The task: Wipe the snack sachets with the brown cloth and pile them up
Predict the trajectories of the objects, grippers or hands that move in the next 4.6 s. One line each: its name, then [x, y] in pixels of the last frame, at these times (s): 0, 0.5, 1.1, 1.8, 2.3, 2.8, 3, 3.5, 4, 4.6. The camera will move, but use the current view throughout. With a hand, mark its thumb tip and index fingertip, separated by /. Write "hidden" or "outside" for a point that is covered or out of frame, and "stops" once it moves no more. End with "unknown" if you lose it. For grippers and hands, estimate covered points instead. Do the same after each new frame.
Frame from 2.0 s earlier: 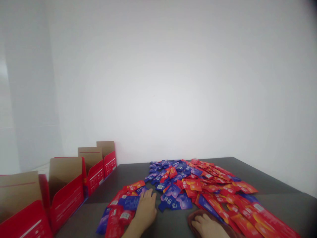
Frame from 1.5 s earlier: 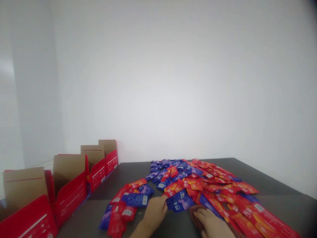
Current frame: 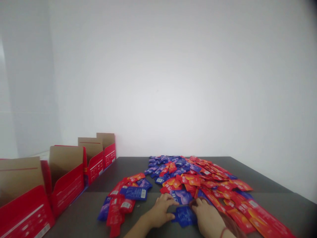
brown cloth: [218, 217] [215, 218] [207, 217] [213, 216] [204, 216] [202, 213] [204, 215] [204, 214] [217, 218] [225, 226]
blue snack sachet: [184, 216] [184, 216] [182, 215] [183, 214] [175, 212] [174, 215] [178, 213] [175, 213] [182, 212] [185, 213]
right hand: [200, 213]/[191, 211] [202, 218]/[190, 211] [199, 228]/[187, 225] [197, 218]/[189, 212] [189, 227]/[178, 222] [185, 220]/[176, 215] [195, 233]/[181, 222] [187, 221]/[178, 215] [195, 212]/[188, 209] [204, 220]/[195, 212]

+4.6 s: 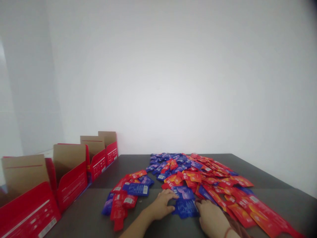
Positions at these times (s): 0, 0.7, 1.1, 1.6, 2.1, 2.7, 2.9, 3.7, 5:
brown cloth: [225, 220] [214, 209] [211, 207] [206, 209] [205, 212] [198, 213] [201, 214] [216, 212] [215, 215]
blue snack sachet: [186, 208] [188, 199] [185, 212] [177, 213] [173, 211] hidden hidden [185, 212] [185, 211]
left hand: [175, 213]/[180, 200] [178, 206]/[184, 200] [171, 209]/[173, 204] [170, 210]/[172, 202] [170, 208]/[173, 201] stops
right hand: [205, 215]/[196, 207] [207, 207]/[196, 190] [201, 216]/[188, 204] [185, 220]/[179, 217] [182, 214]/[178, 213] [175, 220]/[171, 220] [179, 220]/[174, 219] [201, 212]/[193, 211] [204, 220]/[195, 217]

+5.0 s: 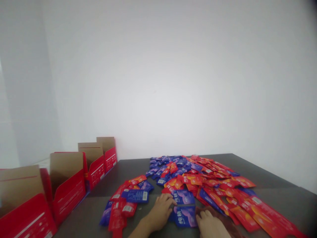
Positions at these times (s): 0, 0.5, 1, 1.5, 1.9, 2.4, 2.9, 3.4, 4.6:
brown cloth: [218, 219] [218, 217] [217, 217] [218, 217] [222, 218] [217, 214] [212, 212] [202, 209] [208, 214]
blue snack sachet: [186, 216] [190, 219] [153, 201] [139, 195] stops
blue snack sachet: [183, 197] [183, 197] [183, 197] [183, 197] [186, 205] [180, 206] [178, 206] hidden [177, 199]
left hand: [169, 214]/[177, 207] [191, 232]/[195, 218] [150, 206]/[158, 201] [171, 204]/[173, 192] [180, 220]/[182, 208] [168, 210]/[169, 192] [167, 207]/[169, 196] stops
right hand: [206, 226]/[197, 222] [205, 227]/[195, 221] [205, 228]/[195, 221] [204, 225]/[195, 222] [205, 227]/[193, 214] [193, 208]/[189, 207] [190, 212]/[186, 210] [177, 213]/[174, 209] [187, 198]/[184, 199]

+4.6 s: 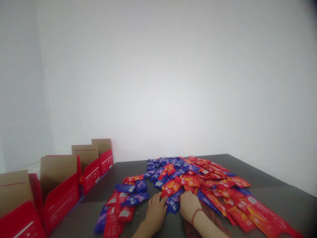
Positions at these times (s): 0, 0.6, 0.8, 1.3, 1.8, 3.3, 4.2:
brown cloth: [206, 216] [200, 218] [199, 218] [207, 222] [200, 230] [207, 216] [209, 218]
blue snack sachet: [175, 202] [178, 205] [176, 206] [179, 205] [181, 203] [177, 212] [176, 209]
left hand: [165, 207]/[168, 198] [172, 212]/[171, 201] [174, 215]/[171, 198] [172, 217]/[170, 195] [171, 207]/[172, 205] [170, 217]/[173, 207] [170, 215]/[175, 206]
right hand: [185, 200]/[182, 201] [192, 217]/[184, 211] [188, 205]/[185, 201] [190, 229]/[181, 224] [208, 236]/[192, 225] [187, 209]/[185, 211] [187, 228]/[181, 223]

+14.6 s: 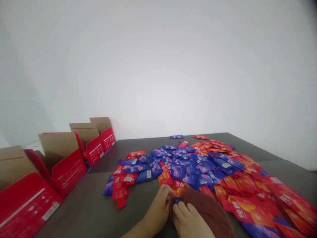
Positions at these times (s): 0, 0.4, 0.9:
brown cloth: [206, 210] [213, 211] [225, 210]
blue snack sachet: [174, 204] [176, 215] [186, 211]
right hand: [178, 216]/[173, 213] [186, 208]/[181, 207] [209, 207]/[200, 206]

